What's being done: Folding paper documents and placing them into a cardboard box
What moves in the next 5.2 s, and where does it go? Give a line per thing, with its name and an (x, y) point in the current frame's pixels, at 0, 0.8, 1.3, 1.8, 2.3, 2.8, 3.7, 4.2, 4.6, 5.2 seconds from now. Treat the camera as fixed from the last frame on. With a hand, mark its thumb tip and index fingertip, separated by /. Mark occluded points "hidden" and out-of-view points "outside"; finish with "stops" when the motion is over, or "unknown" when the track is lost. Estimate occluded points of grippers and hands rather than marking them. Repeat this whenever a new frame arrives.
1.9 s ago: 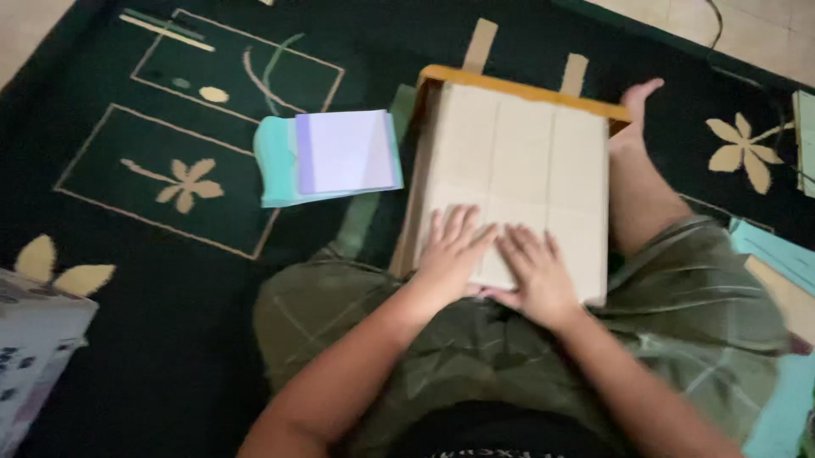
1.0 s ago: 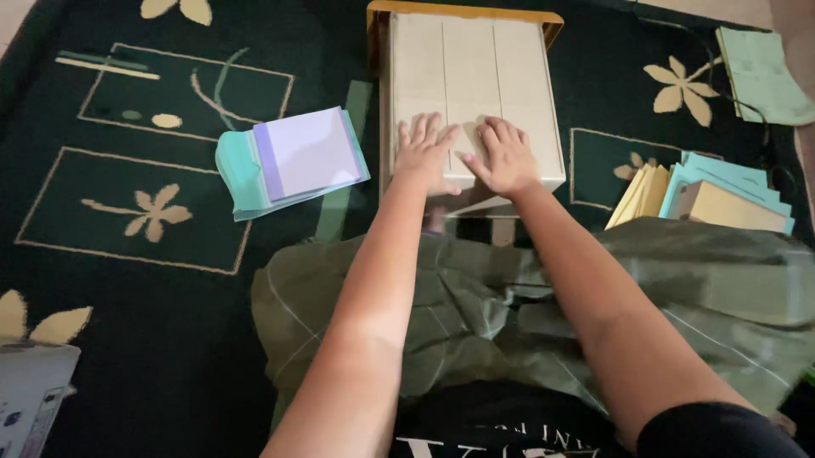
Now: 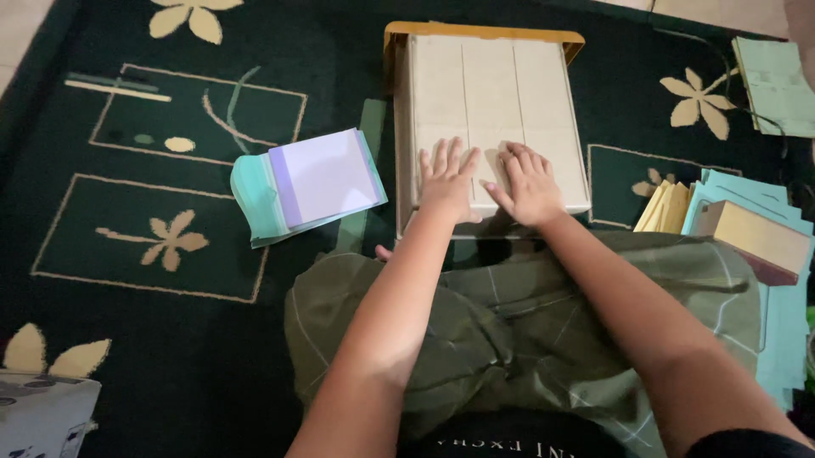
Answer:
cardboard box with wooden frame: (490, 125) (490, 125) (492, 122) (489, 126) (493, 160) (481, 159) stops
stack of lavender sheets: (323, 177) (323, 177) (323, 177) (323, 177) (323, 177) (309, 174) (284, 133) (567, 155) (540, 187) (556, 186)
left hand: (478, 220)/(475, 150) (484, 225)/(476, 149) (483, 184)/(468, 147) (456, 172)/(426, 149) (445, 224)/(430, 197) (259, 201)/(252, 202) (277, 160)/(259, 139) (509, 191)/(481, 153) (492, 218)/(460, 181) (496, 209)/(462, 185)
right hand: (486, 188)/(500, 156) (542, 172)/(561, 148) (548, 165)/(557, 141) (549, 170)/(556, 143) (535, 201)/(547, 178) (325, 213)/(325, 192) (338, 192)/(335, 157) (563, 171)/(570, 158) (551, 206)/(562, 174) (554, 202)/(567, 183)

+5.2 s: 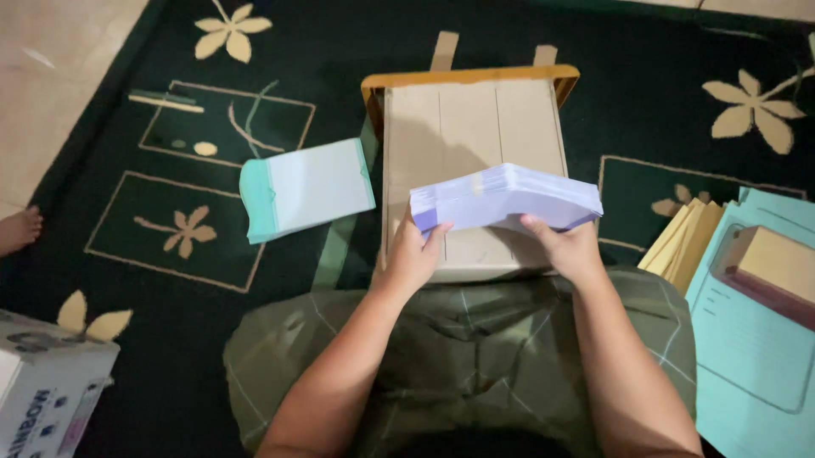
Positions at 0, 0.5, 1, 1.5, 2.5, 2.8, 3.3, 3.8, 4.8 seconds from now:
stack of lavender sheets: (506, 200) (535, 195) (532, 199) (532, 208) stops
lavender sheet with yellow ornament: hidden hidden hidden (536, 201) (508, 204) (510, 203) (511, 203) (497, 207) (494, 208)
left hand: (450, 221)/(423, 196) (497, 218)/(476, 210) (546, 242)/(548, 203) (537, 244)/(535, 204) (494, 212)/(483, 172) (492, 228)/(492, 173) (503, 246)/(493, 171) (531, 249)/(524, 206) (515, 238)/(508, 199)
right hand: (517, 217)/(537, 197) (553, 203)/(571, 189) (559, 210)/(580, 196) (579, 220)/(585, 193) (541, 220)/(533, 206) (533, 239)/(529, 224) (546, 227)/(546, 222) (561, 235)/(557, 215) (535, 231)/(519, 197)

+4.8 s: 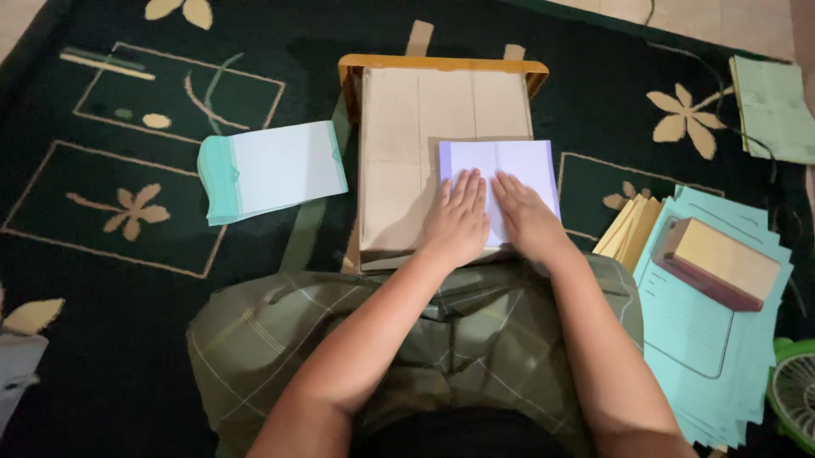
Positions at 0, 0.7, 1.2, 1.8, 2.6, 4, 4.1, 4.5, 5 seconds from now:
lavender sheet with yellow ornament: (469, 191) (473, 192) (399, 176) (395, 194) stops
lavender sheet with yellow ornament: hidden hidden hidden hidden (506, 191) (489, 179) (491, 177) (483, 182) (470, 188)
left hand: (488, 219)/(483, 182) (511, 260)/(486, 193) (394, 224)/(409, 186) (433, 256)/(410, 205) (514, 207)/(514, 178) (477, 180)/(482, 171) (482, 182)/(487, 174) (457, 174)/(450, 145) (490, 188)/(485, 157)
right hand: (506, 214)/(492, 181) (556, 188)/(567, 162) (563, 187)/(549, 182) (561, 190)/(548, 181) (555, 188)/(560, 177) (512, 221)/(507, 200) (512, 218)/(508, 197) (501, 230)/(502, 197) (514, 223)/(496, 192)

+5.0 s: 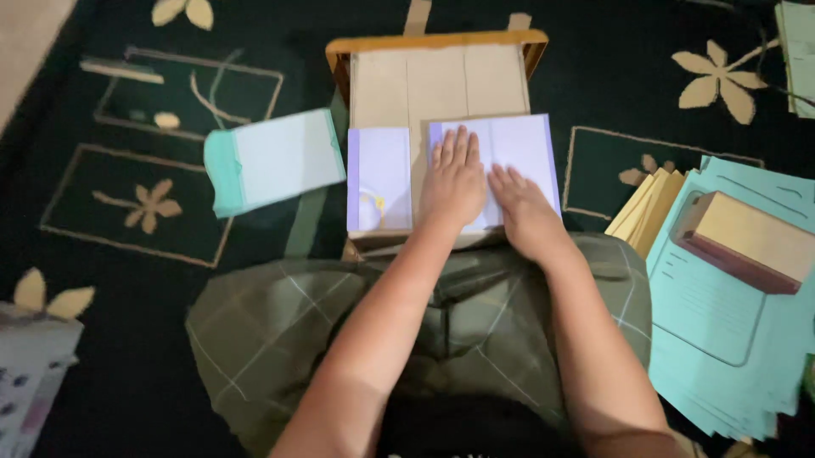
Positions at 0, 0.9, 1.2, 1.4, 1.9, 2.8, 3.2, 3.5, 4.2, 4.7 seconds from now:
lavender sheet with yellow ornament: (460, 172) (460, 177) (461, 178) (462, 175) (463, 173) (468, 175) (388, 179) (385, 180) stops
left hand: (481, 170)/(474, 138) (474, 176)/(467, 140) (474, 177)/(470, 142) (474, 175)/(471, 140) (489, 181)/(489, 151) (477, 203)/(489, 187) (394, 221)/(405, 193) (394, 230)/(401, 200) (478, 208)/(481, 181) (508, 192)/(506, 162)
right hand: (506, 206)/(487, 174) (489, 165)/(481, 134) (492, 195)/(485, 163) (492, 162)/(480, 131) (506, 203)/(505, 175) (555, 187)/(555, 177) (555, 189)/(558, 177) (557, 187)/(557, 178) (555, 188)/(556, 182) (547, 193)/(561, 175)

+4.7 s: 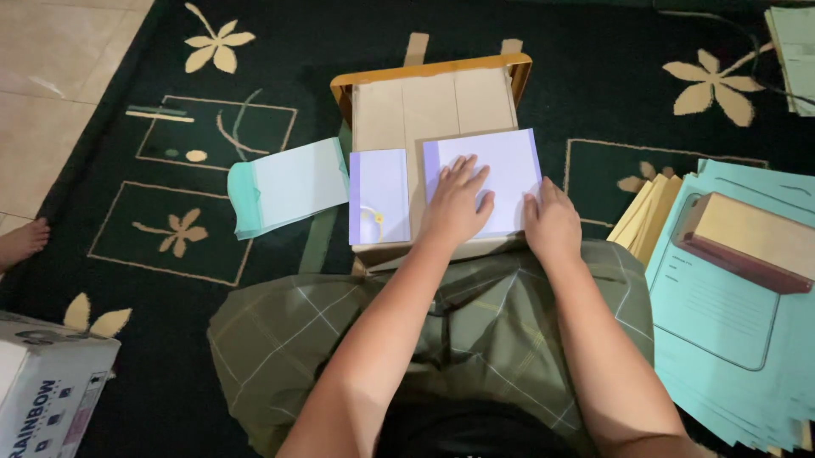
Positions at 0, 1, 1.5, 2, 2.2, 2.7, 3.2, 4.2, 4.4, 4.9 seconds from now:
lavender sheet with yellow ornament: (483, 184) (465, 176) (456, 182) (453, 187) (453, 188) (455, 191) (454, 188) (452, 185) (453, 188) (455, 181)
left hand: (491, 197)/(488, 169) (477, 168)/(475, 166) (475, 178)/(479, 149) (469, 185)/(470, 157) (466, 185)/(465, 158) (463, 187)/(452, 157) (458, 183)/(447, 154) (458, 182)/(447, 151) (467, 184)/(456, 157) (485, 233)/(499, 210)
right hand: (530, 196)/(544, 179) (490, 224)/(483, 188) (488, 221)/(478, 201) (481, 182)/(475, 154) (487, 198)/(478, 169) (486, 177)/(475, 151) (484, 170)/(475, 145) (496, 241)/(485, 213) (538, 206)/(530, 200) (527, 201)/(521, 180)

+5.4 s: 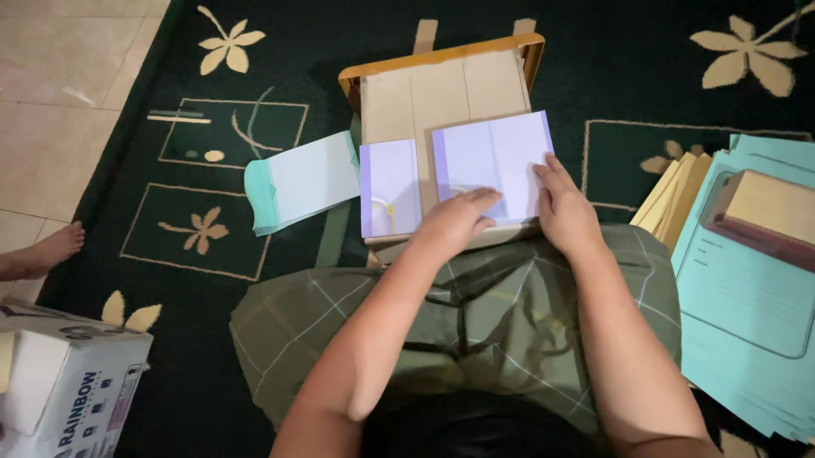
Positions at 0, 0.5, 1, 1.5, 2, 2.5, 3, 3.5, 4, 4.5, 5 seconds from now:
lavender sheet with yellow ornament: (466, 172) (393, 175) (389, 188) stops
lavender sheet with yellow ornament: hidden hidden hidden hidden hidden hidden (494, 171) (482, 162) (473, 166) (474, 165) (467, 175)
left hand: (492, 223)/(499, 198) (394, 216)/(402, 185) (399, 234)/(422, 214) (395, 234)/(417, 205) (403, 240)/(417, 210) (486, 201)/(495, 170) (496, 194)/(499, 165) (486, 158)/(490, 153) (478, 170)/(478, 171) (463, 151)/(470, 154) (466, 165)/(468, 132)
right hand: (545, 193)/(534, 170) (541, 195)/(533, 169) (539, 195)/(532, 169) (538, 195)/(530, 169) (538, 196)/(531, 169) (534, 196)/(531, 169) (533, 203)/(557, 176) (495, 234)/(491, 191) (536, 194)/(547, 157) (495, 210)/(493, 184) (503, 208)/(493, 192)

